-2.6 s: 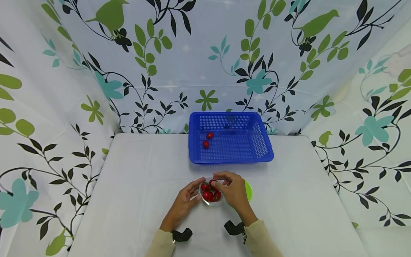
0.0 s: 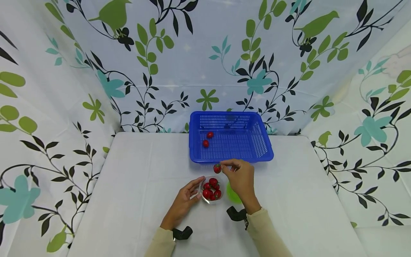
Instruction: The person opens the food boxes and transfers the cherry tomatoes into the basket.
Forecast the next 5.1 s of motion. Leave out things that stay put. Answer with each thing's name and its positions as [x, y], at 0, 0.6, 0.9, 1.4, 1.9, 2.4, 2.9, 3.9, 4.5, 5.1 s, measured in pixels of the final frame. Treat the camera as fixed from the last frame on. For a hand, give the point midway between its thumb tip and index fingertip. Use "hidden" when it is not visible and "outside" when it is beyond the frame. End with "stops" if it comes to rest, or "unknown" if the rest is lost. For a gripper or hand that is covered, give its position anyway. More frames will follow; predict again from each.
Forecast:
red cherry tomato: [217, 168] [222, 147] [222, 142] [221, 137] [218, 134] [216, 134] [215, 136] [215, 140] [216, 145] [216, 145]
right hand: [218, 164] [224, 142] [223, 137] [221, 132] [217, 129] [216, 130] [216, 133] [215, 136] [214, 130] [216, 137]

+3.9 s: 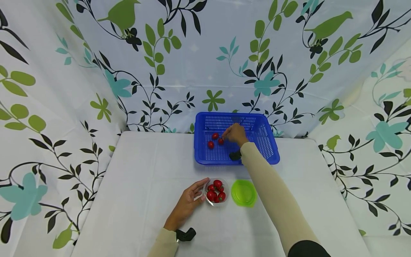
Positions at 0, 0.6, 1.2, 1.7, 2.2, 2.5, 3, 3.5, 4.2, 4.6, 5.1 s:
red cherry tomato: [218, 183] [218, 183] [218, 183] [218, 183] [218, 183] [218, 183] [218, 183] [216, 185] [217, 184] [219, 179] [221, 170]
right hand: [220, 138] [219, 132] [222, 139] [223, 152] [220, 171] [218, 177] [215, 182] [212, 185] [213, 183] [214, 179] [216, 170]

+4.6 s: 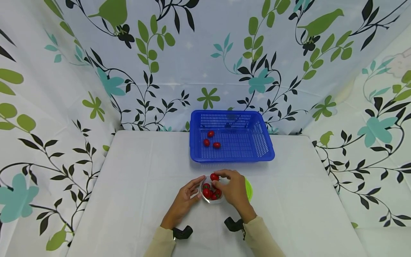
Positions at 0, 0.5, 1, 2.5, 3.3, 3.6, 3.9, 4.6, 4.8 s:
red cherry tomato: [215, 177] [217, 168] [222, 153] [219, 132] [216, 131] [216, 133] [215, 134] [216, 138] [215, 139]
right hand: [210, 177] [212, 168] [218, 153] [215, 133] [213, 133] [213, 134] [213, 135] [213, 139] [212, 139]

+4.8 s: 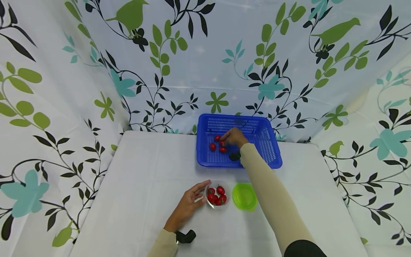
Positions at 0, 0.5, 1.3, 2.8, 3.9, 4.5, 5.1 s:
right hand: [219, 143] [219, 143] [220, 131] [217, 180] [209, 190] [207, 195] [210, 190]

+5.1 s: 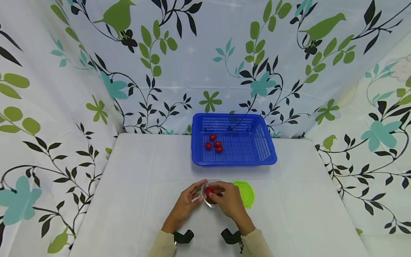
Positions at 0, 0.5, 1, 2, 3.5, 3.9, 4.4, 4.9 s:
red cherry tomato: [209, 193] [213, 190] [216, 181] [221, 161] [227, 137] [225, 133] stops
right hand: [206, 189] [210, 185] [214, 179] [219, 159] [225, 135] [224, 131] stops

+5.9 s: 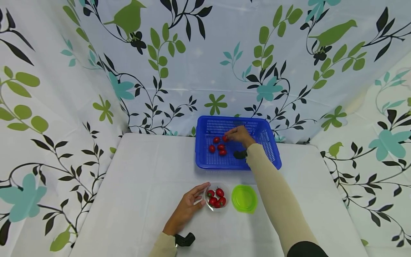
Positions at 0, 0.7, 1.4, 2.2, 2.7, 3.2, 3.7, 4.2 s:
right hand: [223, 136] [222, 140] [224, 135] [223, 126] [221, 149] [214, 171] [214, 181] [212, 190]

